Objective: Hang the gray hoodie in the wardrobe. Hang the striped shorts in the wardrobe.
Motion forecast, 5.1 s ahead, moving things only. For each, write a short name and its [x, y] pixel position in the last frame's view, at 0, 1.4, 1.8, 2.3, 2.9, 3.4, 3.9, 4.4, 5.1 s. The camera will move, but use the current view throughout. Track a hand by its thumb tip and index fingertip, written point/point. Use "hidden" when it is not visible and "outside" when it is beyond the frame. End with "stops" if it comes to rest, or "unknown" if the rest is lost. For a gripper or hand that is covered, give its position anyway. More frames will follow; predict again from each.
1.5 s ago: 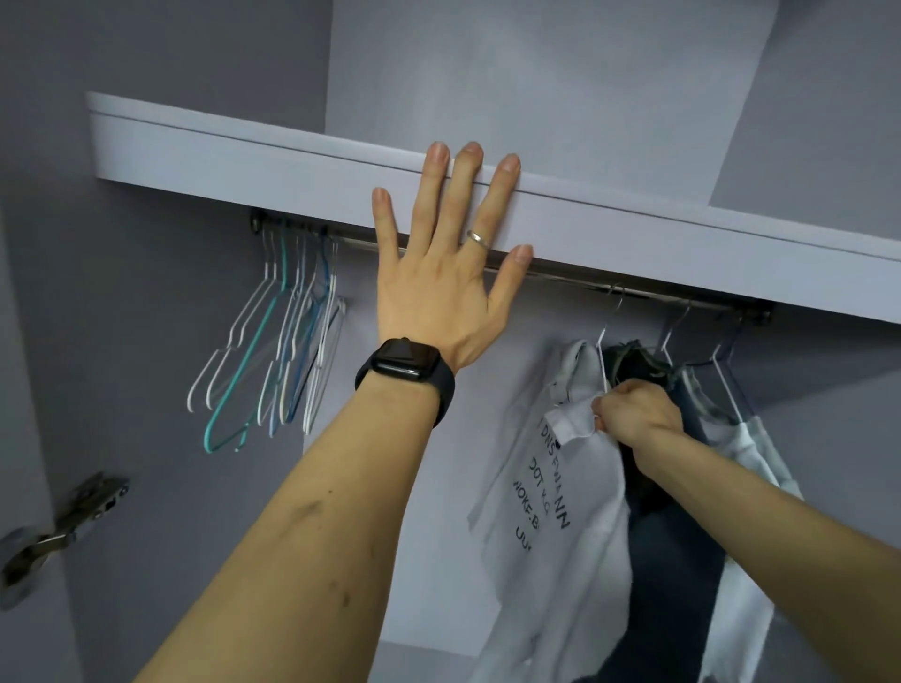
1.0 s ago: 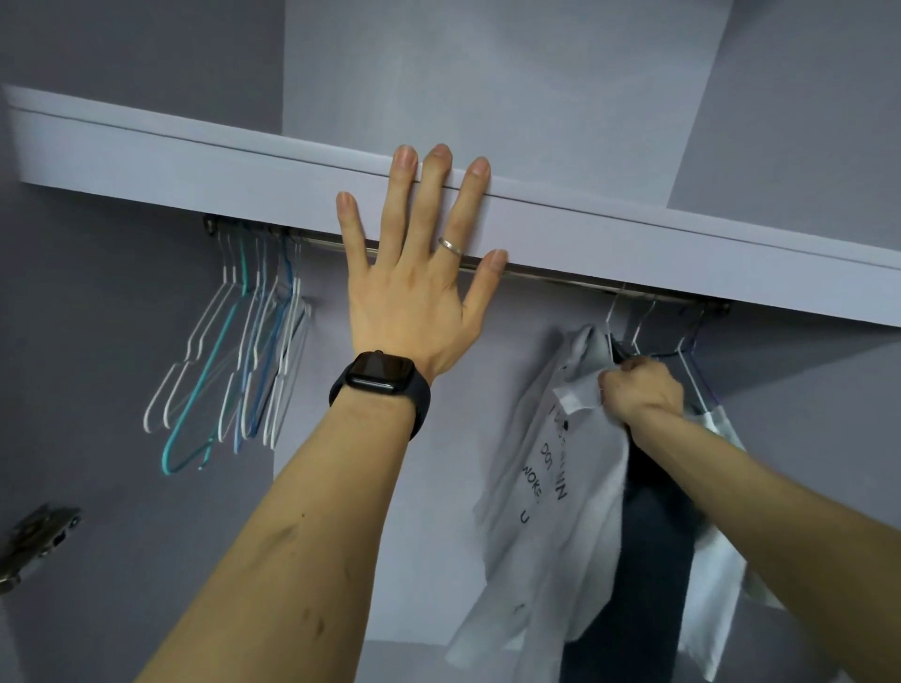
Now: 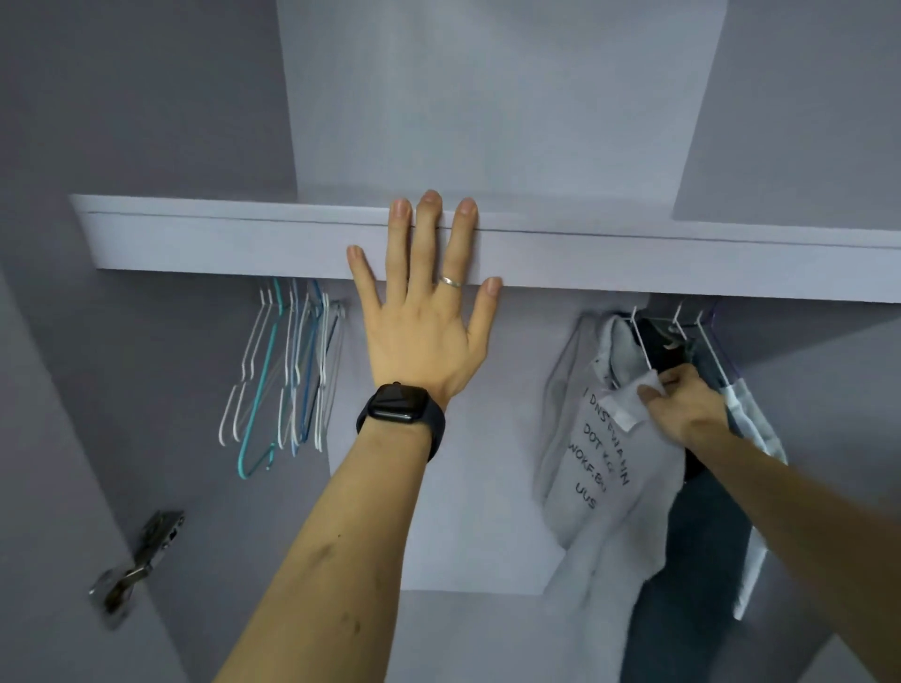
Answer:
gray hoodie with lettering: [612, 479] [638, 457] stops
left hand: [486, 276]/[456, 207] outside unknown
right hand: [642, 388]/[663, 384] outside unknown

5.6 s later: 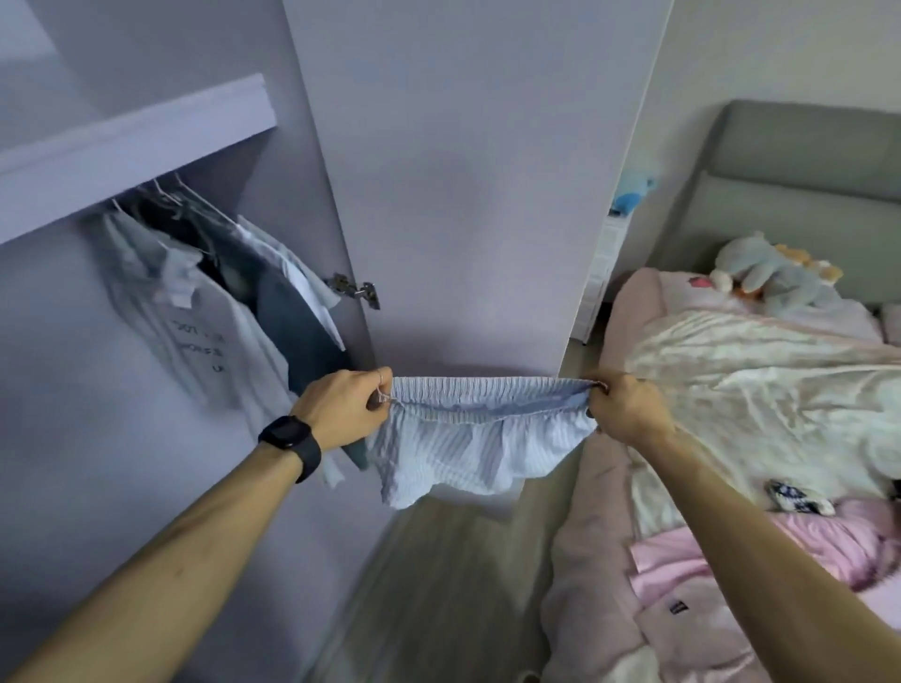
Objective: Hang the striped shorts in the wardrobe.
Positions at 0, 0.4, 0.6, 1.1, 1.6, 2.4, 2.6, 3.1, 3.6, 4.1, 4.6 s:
blue striped shorts: [481, 439] [445, 443] [455, 451] [427, 447] [399, 462] [274, 481] [240, 483] [136, 677] outside outside outside
left hand: [383, 398]/[377, 395] [348, 394]/[370, 397] [373, 412]/[337, 420] [335, 417]/[315, 428] [251, 435]/[240, 431] [136, 465]/[122, 492] [63, 505]/[46, 541] outside outside outside outside
right hand: [600, 392]/[576, 388] [528, 379]/[552, 387] [553, 368]/[549, 362] [523, 376]/[507, 372] [504, 392]/[492, 388] [323, 367]/[336, 377] [274, 371]/[293, 384] [119, 501]/[101, 496] outside outside outside/[20, 427]

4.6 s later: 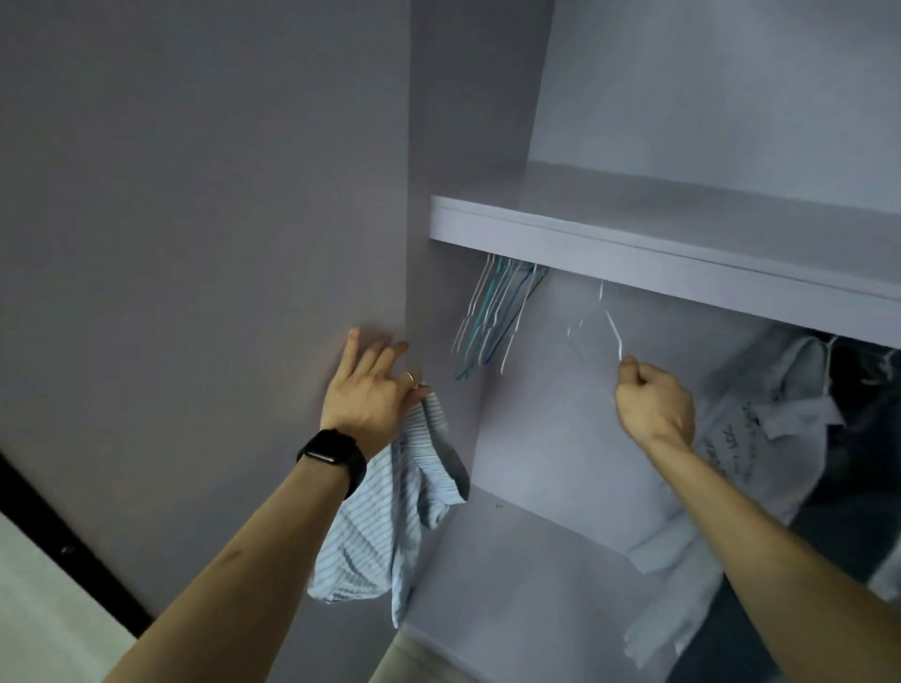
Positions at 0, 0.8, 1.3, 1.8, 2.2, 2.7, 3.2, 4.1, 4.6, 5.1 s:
blue striped shorts: [391, 507] outside [540, 655] [601, 635] [638, 586] [630, 561] [659, 558] [666, 546] [638, 597] [575, 572]
white wire hanger: [602, 335] [623, 538] [662, 591] [769, 517] [719, 473] [704, 465] [697, 462] [725, 470] [669, 458] [605, 427]
left hand: [426, 386]/[417, 378] [549, 567]/[537, 552] [561, 573]/[579, 572] [609, 499]/[584, 491] [652, 446]/[634, 443] [573, 379]/[558, 385] [558, 379]/[546, 381] [565, 386]/[549, 379] [655, 466]/[631, 446] [606, 425]/[596, 429]
right hand: [633, 358]/[626, 394] [741, 676]/outside [743, 525]/[702, 540] [842, 523]/[865, 559] [756, 504]/[769, 507] [732, 465]/[768, 510] [715, 444]/[767, 479] [732, 455]/[771, 492] [656, 420]/[697, 468] [710, 510]/[701, 523]

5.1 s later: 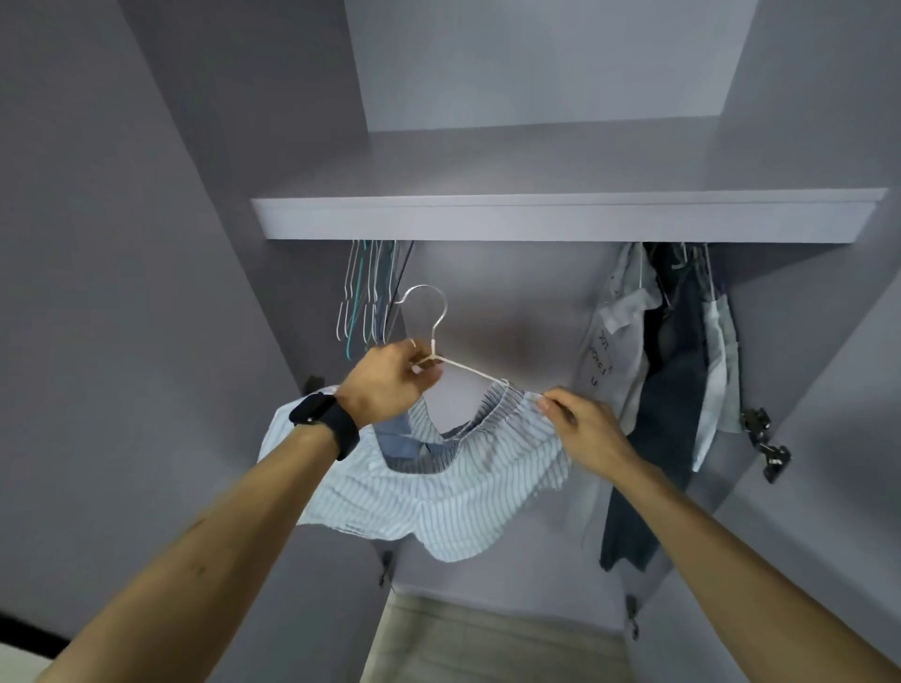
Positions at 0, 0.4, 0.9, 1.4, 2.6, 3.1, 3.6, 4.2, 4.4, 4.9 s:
blue striped shorts: [443, 486] [456, 484] [454, 513] [466, 545] [488, 515] [535, 467] [557, 396] [571, 357] [580, 357] [587, 352]
white wire hanger: [439, 366] [443, 392] [446, 421] [452, 448] [474, 417] [518, 352] [565, 304] [607, 256] [615, 254] [622, 255]
left hand: [439, 364]/[433, 369] [442, 379]/[429, 412] [448, 405]/[439, 438] [457, 431]/[444, 465] [483, 406]/[469, 425] [481, 287]/[472, 237] [507, 234]/[488, 186] stops
right hand: [543, 405]/[541, 417] [579, 405]/[569, 413] [529, 428]/[535, 442] [520, 444]/[526, 464] [512, 447]/[507, 442] [548, 384]/[543, 391] [570, 339]/[565, 341] [608, 277]/[606, 284] [612, 280]/[622, 278] [619, 283]/[630, 277]

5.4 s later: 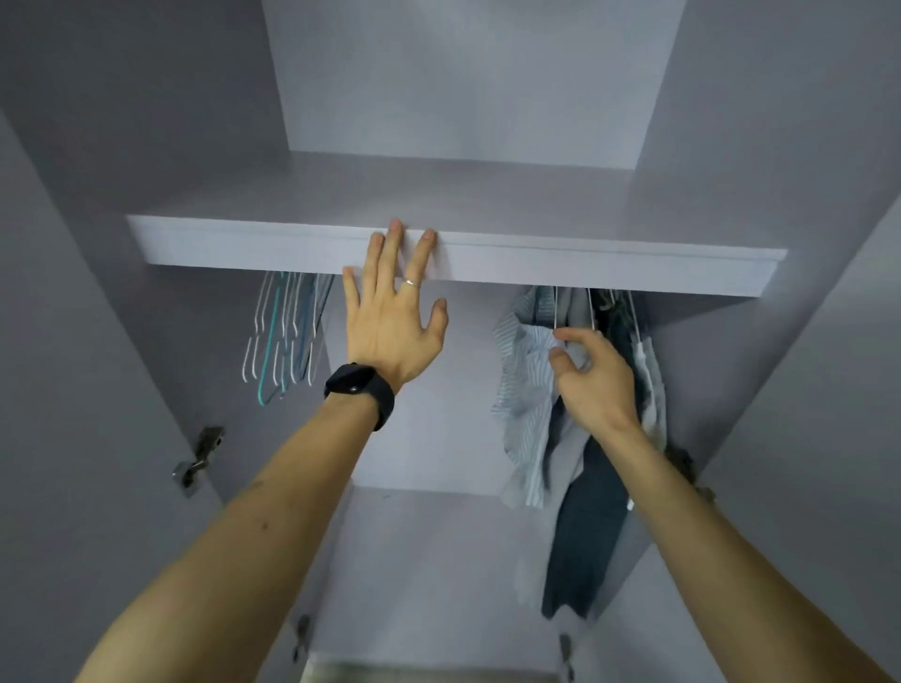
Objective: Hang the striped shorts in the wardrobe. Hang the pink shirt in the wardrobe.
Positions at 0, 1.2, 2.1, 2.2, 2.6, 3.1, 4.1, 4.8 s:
left hand: [440, 301]/[423, 233] outside unknown
right hand: [553, 350]/[551, 334] outside unknown

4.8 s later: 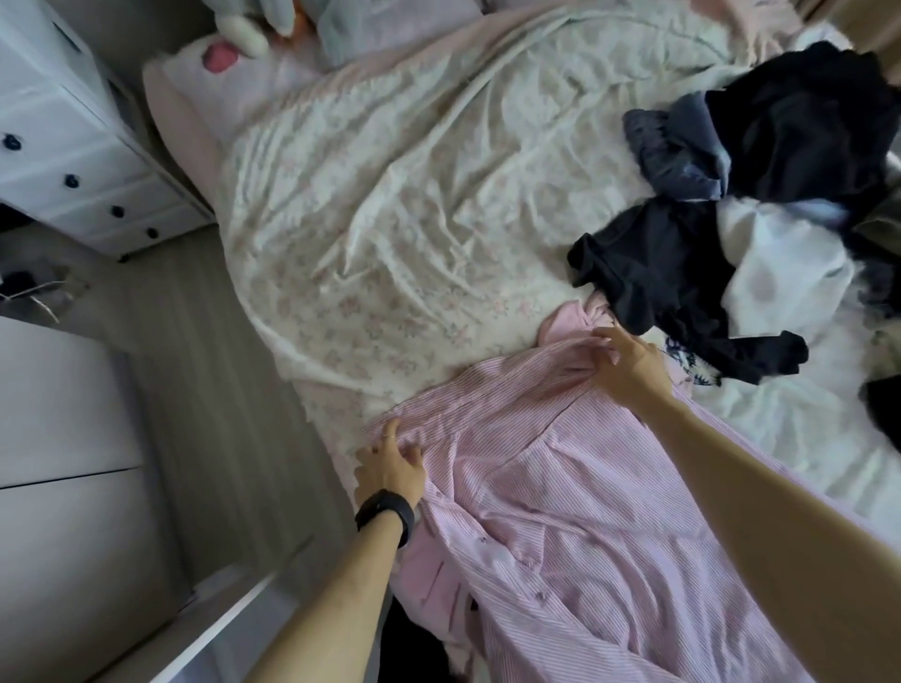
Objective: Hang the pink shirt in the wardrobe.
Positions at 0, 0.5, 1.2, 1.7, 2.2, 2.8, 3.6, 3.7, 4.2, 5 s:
pink striped shirt: [591, 521] [632, 546] hidden hidden hidden hidden outside outside hidden outside
left hand: [414, 445]/[399, 421] [397, 404]/[400, 394] unknown
right hand: [594, 352]/[593, 332] [761, 350]/[746, 332] unknown

